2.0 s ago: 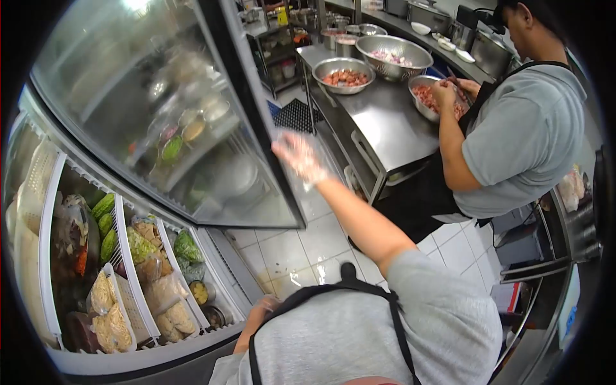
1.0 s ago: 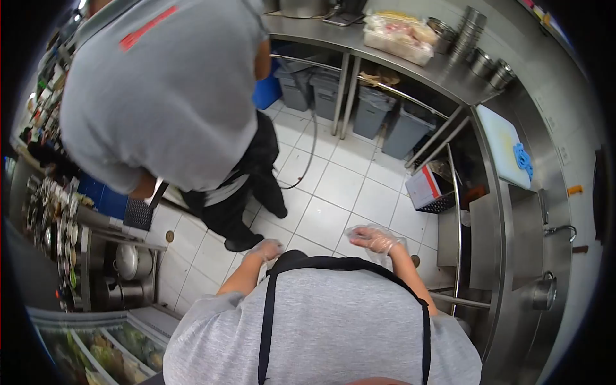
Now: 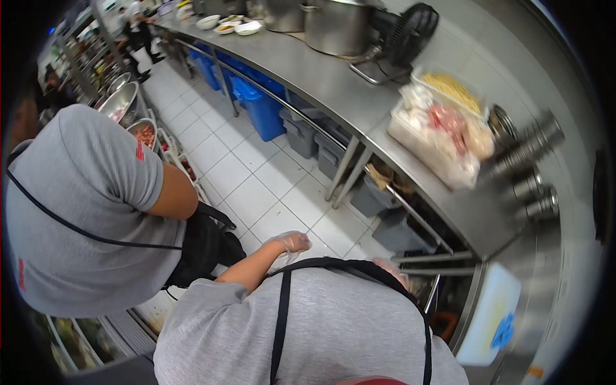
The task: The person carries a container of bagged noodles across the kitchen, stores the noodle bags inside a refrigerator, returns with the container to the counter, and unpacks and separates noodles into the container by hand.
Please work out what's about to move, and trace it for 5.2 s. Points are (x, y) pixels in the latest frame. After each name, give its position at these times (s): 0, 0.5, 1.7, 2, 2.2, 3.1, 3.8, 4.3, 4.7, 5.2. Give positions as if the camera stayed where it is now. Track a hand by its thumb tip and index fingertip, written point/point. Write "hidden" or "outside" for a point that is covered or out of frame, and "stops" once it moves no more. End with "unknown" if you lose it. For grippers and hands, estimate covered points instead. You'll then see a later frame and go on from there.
large translucent plastic container: hidden hidden hidden (266, 140) (210, 149) (166, 13) (183, 17) (159, 19) (158, 16) (165, 15)
crumpled clear plastic wrapper with blue print: hidden hidden hidden hidden hidden (174, 8) (189, 11) (161, 14) stops
left hand: (311, 245)/(308, 243) (278, 199)/(276, 199) (247, 177)/(245, 185) (233, 147)/(231, 153) (210, 128)/(202, 136) (167, 51)/(162, 52) (157, 46)/(156, 48) (154, 42)/(154, 45) (147, 53)/(146, 56) (147, 41)/(147, 44)
right hand: (367, 267)/(368, 263) (297, 154)/(299, 148) (289, 125)/(295, 125) (256, 157)/(261, 156) (221, 134)/(225, 136) (175, 14)/(177, 13) (186, 23)/(186, 24) (165, 17)/(164, 17) (163, 17)/(163, 16) (169, 16)/(171, 15)

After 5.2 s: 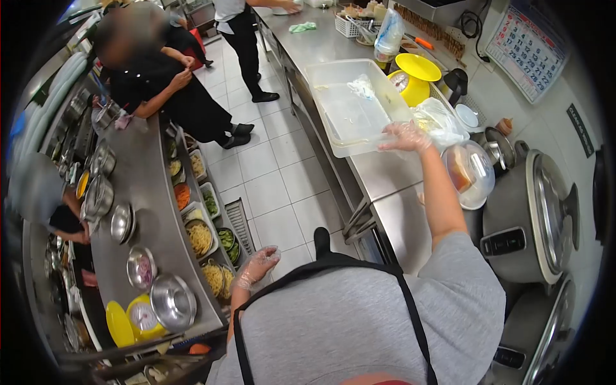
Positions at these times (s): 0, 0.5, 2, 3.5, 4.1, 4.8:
large translucent plastic container: (356, 104) (351, 113) (347, 88) (354, 107) (354, 104) (354, 101)
crumpled clear plastic wrapper with blue print: (362, 88) (355, 86) (368, 111) (342, 114) (348, 117) (348, 117)
left hand: (279, 259)/(275, 250) (269, 143)/(268, 134) (308, 58)/(305, 53) (354, 55)/(358, 52) stops
right hand: (385, 144)/(387, 133) (351, 86)/(358, 79) (350, 115)/(360, 107) (341, 110)/(338, 109) (422, 120)/(444, 127) (416, 117)/(440, 130)

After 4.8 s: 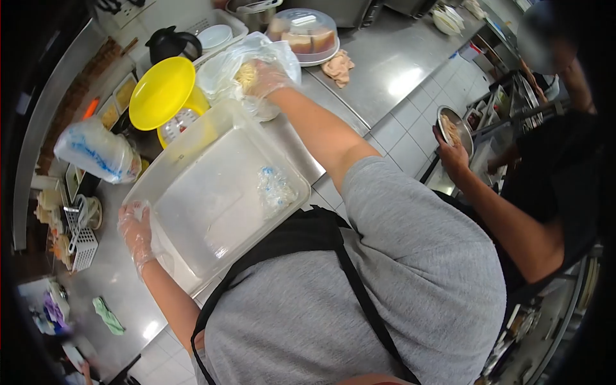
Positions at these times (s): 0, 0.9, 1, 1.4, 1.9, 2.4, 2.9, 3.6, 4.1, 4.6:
clear plastic noodle bag: (248, 77) (238, 71) (255, 69) (264, 62) outside outside (258, 49) (216, 197) stops
bunch of yellow noodles: (247, 76) (236, 72) (242, 70) (265, 63) outside outside (256, 52) (217, 201) stops
white plastic bag: (245, 72) (249, 41) (252, 36) (273, 99) (269, 84) (247, 96) (245, 79) (242, 58) stops
left hand: (145, 209)/(138, 205) (248, 118)/(245, 91) (263, 77)/(266, 53) (234, 41)/(229, 42) (240, 38)/(235, 27) (236, 68)/(240, 43) (212, 120)/(202, 92) (189, 177)/(178, 166) (174, 175)/(170, 172) (191, 178)/(192, 165)
right hand: (245, 94)/(258, 64) (257, 76)/(239, 57) (266, 72)/(248, 53) (293, 75)/(281, 48) (313, 13)/(322, 3) outside (337, 44)/(365, 23) (232, 203)/(227, 183) (197, 187)/(199, 166) (193, 172)/(194, 160)

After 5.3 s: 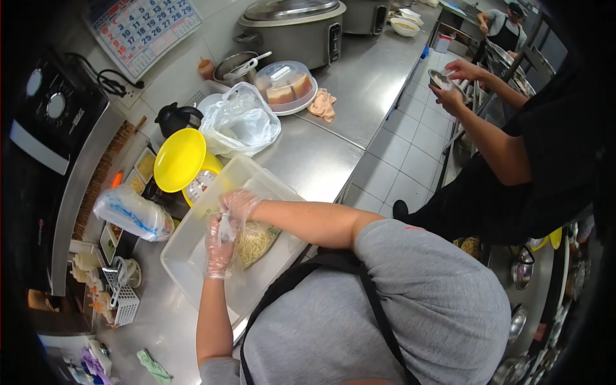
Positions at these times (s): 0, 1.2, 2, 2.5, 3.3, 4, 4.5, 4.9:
clear plastic noodle bag: (250, 241) (233, 228) (223, 233) (214, 236) (250, 198) stops
bunch of yellow noodles: (254, 243) (233, 232) (235, 240) (236, 253) (250, 264) (236, 253) (219, 271) (219, 271)
white plastic bag: (240, 121) (240, 121) (240, 121) (240, 121) (240, 121) (240, 121) (233, 130) (206, 109)
left hand: (232, 224)/(227, 214) (206, 248)/(202, 244) (190, 249)/(192, 240) (180, 247)/(181, 238) (241, 275)/(220, 246) (211, 254)/(192, 244) (212, 253)/(189, 240) (278, 248)/(266, 197)
right hand: (234, 219)/(229, 211) (247, 204)/(241, 201) (222, 223)/(220, 208) (213, 214)/(210, 222) (293, 237)/(276, 225) (220, 183)/(213, 157) (242, 127)/(239, 124) (235, 111)/(223, 103)

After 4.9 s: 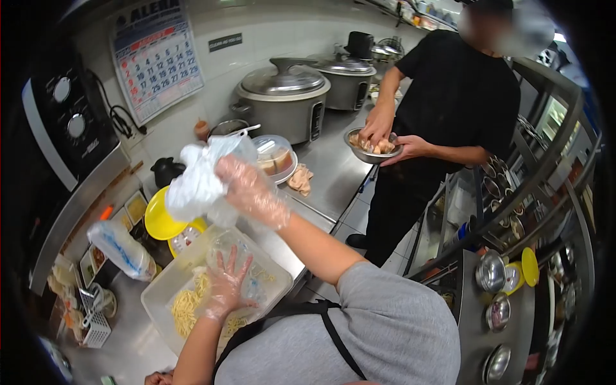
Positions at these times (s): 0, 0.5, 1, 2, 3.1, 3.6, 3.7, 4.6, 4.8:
clear plastic noodle bag: (229, 252) hidden hidden (228, 296) hidden hidden hidden hidden hidden
white plastic bag: (207, 178) (239, 251) (185, 276) (190, 279) (197, 268) (198, 284) (197, 286) (201, 292) (204, 291)
left hand: (254, 302)/(247, 258) (241, 291)/(234, 273) (201, 282)/(185, 268) (194, 285)/(179, 269) (206, 296)/(183, 275) (198, 293)/(181, 280) stops
right hand: (229, 184)/(221, 176) (237, 269)/(227, 259) (209, 283)/(195, 264) (218, 294)/(202, 283) (218, 264)/(216, 256) (205, 275)/(199, 269) (202, 279)/(193, 269) (202, 290)/(190, 273) (206, 286)/(198, 273)

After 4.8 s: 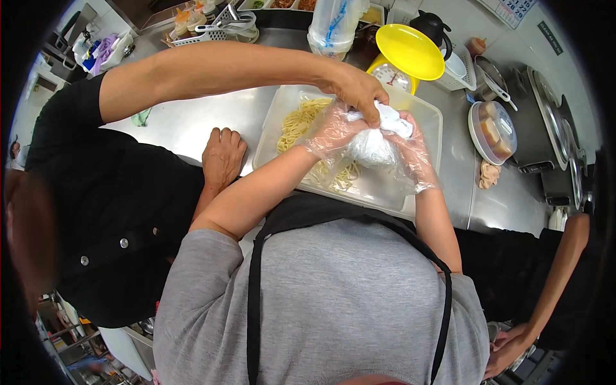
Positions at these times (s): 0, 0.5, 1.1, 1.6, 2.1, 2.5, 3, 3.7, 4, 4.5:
bunch of yellow noodles: (308, 133) (308, 133) (308, 133) (308, 133) (308, 133) (308, 133) (308, 133) (308, 133) (341, 149) (343, 145)
white plastic bag: (379, 132) (341, 32) (341, 32) (341, 32) (341, 32) (341, 32) hidden hidden hidden hidden
left hand: (378, 124)/(371, 98) (336, 73)/(338, 70) (366, 108)/(340, 69) (382, 126)/(345, 71) (380, 123)/(343, 70) (374, 111)/(340, 68) (367, 103)/(334, 67) (368, 115)/(346, 78) (361, 102)/(356, 75) (347, 115)/(335, 106)
right hand: (383, 132)/(390, 115) (409, 114)/(414, 103) (381, 135)/(380, 122) (362, 148)/(357, 147) (357, 151)/(353, 150) (346, 172)/(346, 173) (350, 163)/(357, 139) (356, 169)/(352, 149) (354, 134)/(358, 123) (349, 138)/(351, 120)

